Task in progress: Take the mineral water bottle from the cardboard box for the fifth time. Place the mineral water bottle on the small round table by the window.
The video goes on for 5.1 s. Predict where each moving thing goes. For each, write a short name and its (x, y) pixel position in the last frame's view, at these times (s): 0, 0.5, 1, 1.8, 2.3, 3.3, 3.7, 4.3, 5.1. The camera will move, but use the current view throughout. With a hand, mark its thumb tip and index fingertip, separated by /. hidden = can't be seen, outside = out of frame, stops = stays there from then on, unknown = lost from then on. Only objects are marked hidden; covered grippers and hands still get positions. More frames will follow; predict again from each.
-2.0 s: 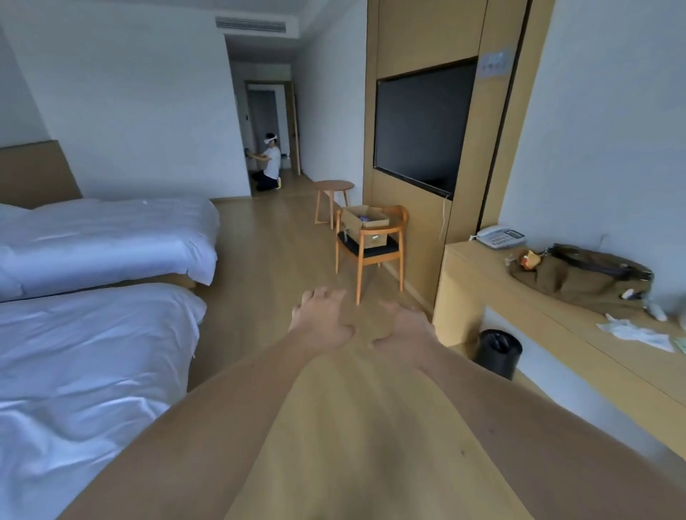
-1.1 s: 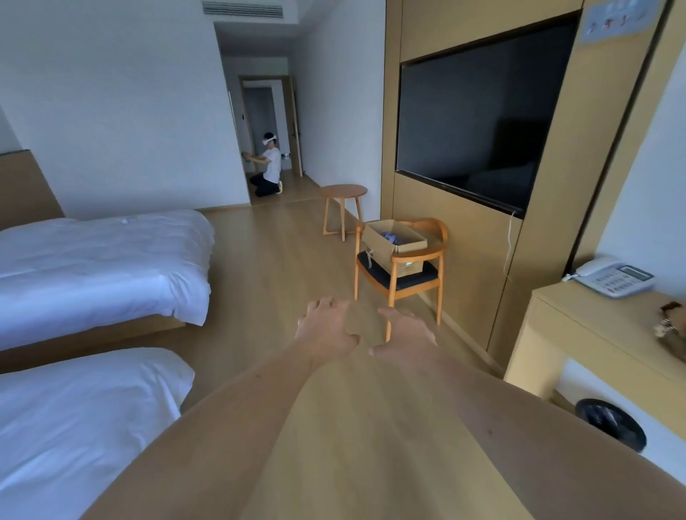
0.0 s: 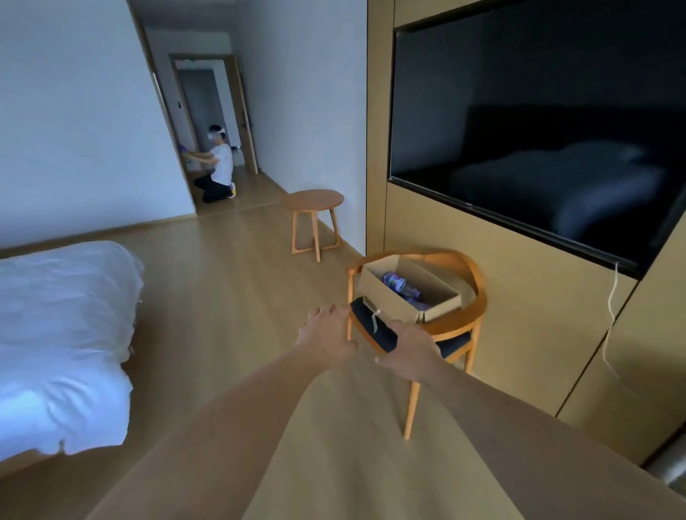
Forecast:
clear water bottle with blue cap: (401, 285) (401, 285) (401, 285) (401, 285) (401, 285) (401, 289) (409, 276) (437, 248) (427, 327)
clear water bottle with blue cap: hidden (429, 311) (429, 311) (429, 311) (429, 311) (427, 307) (421, 287) (426, 257) (367, 358)
left hand: (355, 343)/(346, 310) (358, 276)/(356, 258) (371, 251)/(369, 240) (387, 259)/(391, 258) (401, 276)/(406, 273) (393, 291)/(402, 286) (398, 280)/(405, 273) (427, 251)/(443, 244) (397, 332)/(452, 321)
right hand: (375, 359)/(385, 330) (370, 293)/(379, 277) (376, 268)/(383, 260) (388, 272)/(395, 274) (416, 290)/(420, 303) (424, 296)/(429, 317) (415, 278)/(424, 294) (419, 250)/(432, 262) (379, 336)/(367, 368)

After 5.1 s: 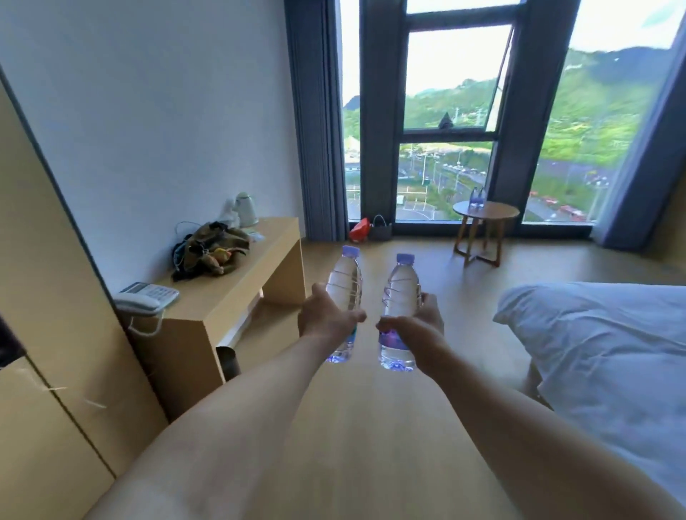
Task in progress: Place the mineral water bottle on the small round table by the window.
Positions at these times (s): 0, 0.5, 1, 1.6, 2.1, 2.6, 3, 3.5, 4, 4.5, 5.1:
clear water bottle with blue cap: (343, 305) (417, 265) (428, 229) (452, 203) (454, 192) (452, 183) (464, 180) (474, 174) (482, 170) (487, 171) (494, 183)
clear water bottle with blue cap: (400, 313) (458, 271) (460, 235) (479, 208) (474, 196) (470, 185) (479, 183) (487, 175) (492, 170) (498, 175) (502, 187)
left hand: (367, 311)/(329, 292) (435, 271)/(408, 257) (441, 234)/(422, 222) (462, 206)/(447, 199) (464, 194)/(450, 191) (460, 185)/(450, 183) (471, 181)/(462, 180) (481, 175)/(472, 175) (488, 171)/(480, 170) (493, 171)/(486, 172) (498, 185)/(491, 185)
right hand: (377, 325)/(407, 302) (437, 271)/(466, 265) (444, 235)/(468, 232) (466, 209)/(484, 206) (464, 198)/(480, 195) (461, 188)/(475, 186) (471, 186)/(482, 184) (480, 177)/(490, 177) (486, 172)/(496, 173) (492, 177)/(502, 177) (497, 191)/(504, 189)

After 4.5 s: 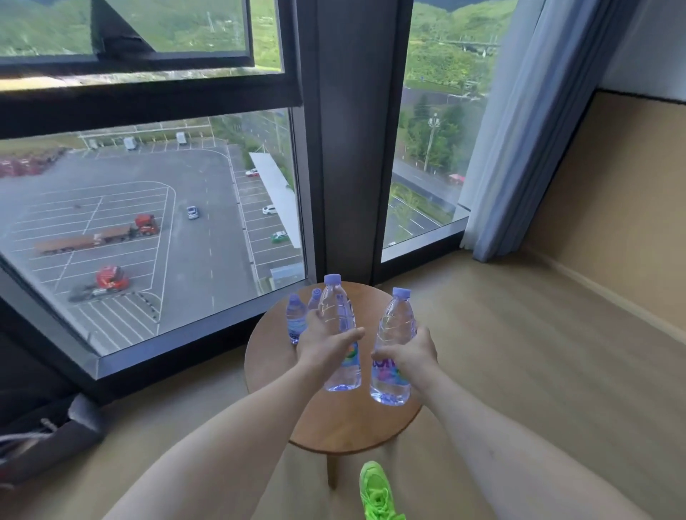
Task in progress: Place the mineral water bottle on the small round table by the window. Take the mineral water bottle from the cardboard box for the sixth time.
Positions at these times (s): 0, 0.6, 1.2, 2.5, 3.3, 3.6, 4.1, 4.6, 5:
clear water bottle with blue cap: (339, 333) (350, 292) (353, 292) (344, 289) hidden hidden hidden hidden hidden
clear water bottle with blue cap: (394, 347) (377, 299) (372, 302) (359, 291) hidden hidden hidden hidden hidden
left hand: (364, 326)/(329, 315) (365, 297)/(338, 294) (361, 302)/(352, 291) (347, 275)/(345, 262) (489, 259)/(503, 231) (684, 411)/outside unknown
right hand: (368, 355)/(401, 328) (364, 315)/(379, 298) (366, 314)/(372, 301) (359, 284)/(369, 267) (483, 278)/(525, 258) (670, 439)/outside unknown

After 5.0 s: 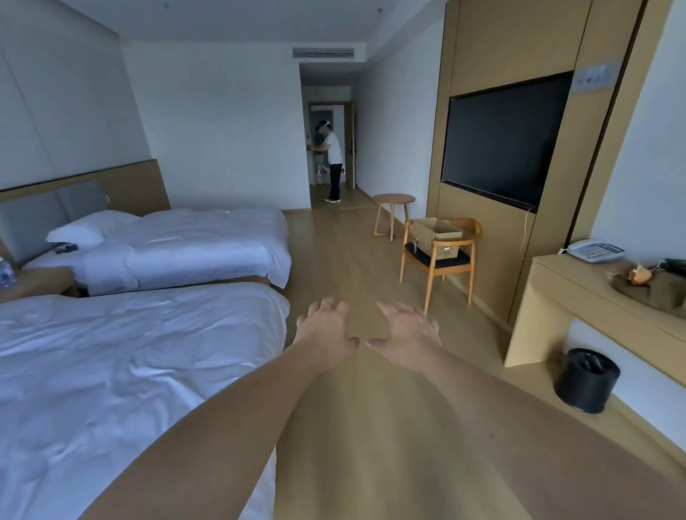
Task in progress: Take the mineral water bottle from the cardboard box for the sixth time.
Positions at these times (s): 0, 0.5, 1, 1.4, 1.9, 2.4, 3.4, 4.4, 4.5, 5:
left hand: (357, 339)/(346, 305) (374, 279)/(367, 259) (383, 242)/(375, 228) (364, 224)/(358, 214) (366, 214)/(362, 207) (372, 203)/(370, 197) (407, 204)/(411, 202) (428, 229)/(430, 230) (428, 231)/(430, 232) (430, 239)/(433, 241)
right hand: (367, 338)/(379, 297) (379, 283)/(387, 262) (388, 242)/(391, 229) (371, 226)/(375, 216) (369, 215)/(374, 210) (375, 201)/(379, 199) (409, 205)/(415, 206) (426, 231)/(432, 235) (425, 234)/(432, 237) (422, 237)/(428, 241)

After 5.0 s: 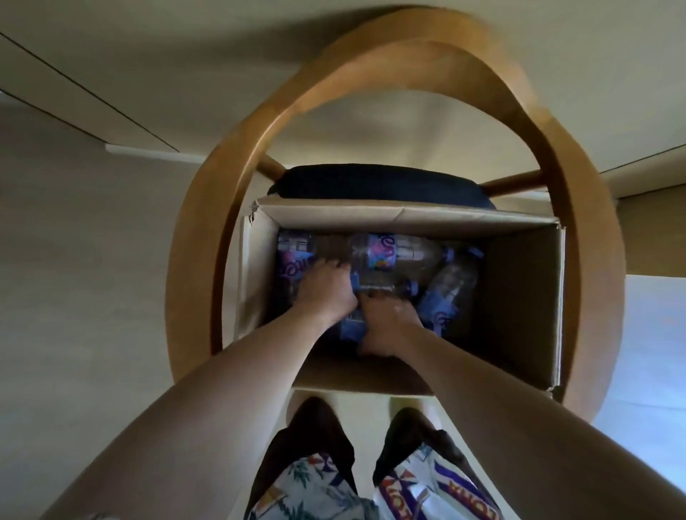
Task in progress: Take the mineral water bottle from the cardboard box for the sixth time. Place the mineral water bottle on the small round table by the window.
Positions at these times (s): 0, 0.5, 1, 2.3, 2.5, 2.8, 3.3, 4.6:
clear water bottle with blue cap: (357, 326) (360, 321) (371, 328) hidden hidden hidden hidden hidden
left hand: (350, 291)/(346, 271) (348, 289)/(344, 287) (367, 306)/(350, 287) unknown
right hand: (357, 349)/(356, 303) (357, 348)/(356, 297) (377, 355)/(371, 306) unknown

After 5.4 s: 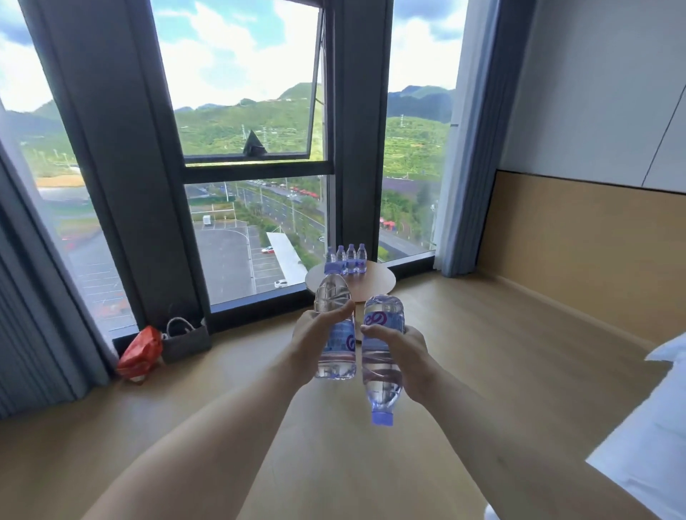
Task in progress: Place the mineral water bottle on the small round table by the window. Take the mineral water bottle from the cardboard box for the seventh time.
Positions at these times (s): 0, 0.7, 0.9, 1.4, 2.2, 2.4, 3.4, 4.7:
clear water bottle with blue cap: (334, 323) (333, 253) (332, 249) (334, 244) (338, 249) (338, 251) (339, 259) hidden
clear water bottle with blue cap: (383, 358) (363, 266) (360, 259) (354, 247) (354, 256) (353, 256) (348, 254) hidden
left hand: (359, 304)/(351, 308) (347, 240)/(331, 248) (345, 241)/(332, 245) (339, 241)/(336, 237) (339, 249)/(339, 249) (340, 250)/(340, 250) (337, 261)/(336, 256) (405, 221)/(413, 215)
right hand: (359, 332)/(368, 329) (352, 248)/(354, 260) (350, 243)/(353, 255) (345, 246)/(350, 248) (351, 255)/(354, 255) (353, 255)/(352, 255) (347, 255)/(347, 252) (408, 227)/(422, 221)

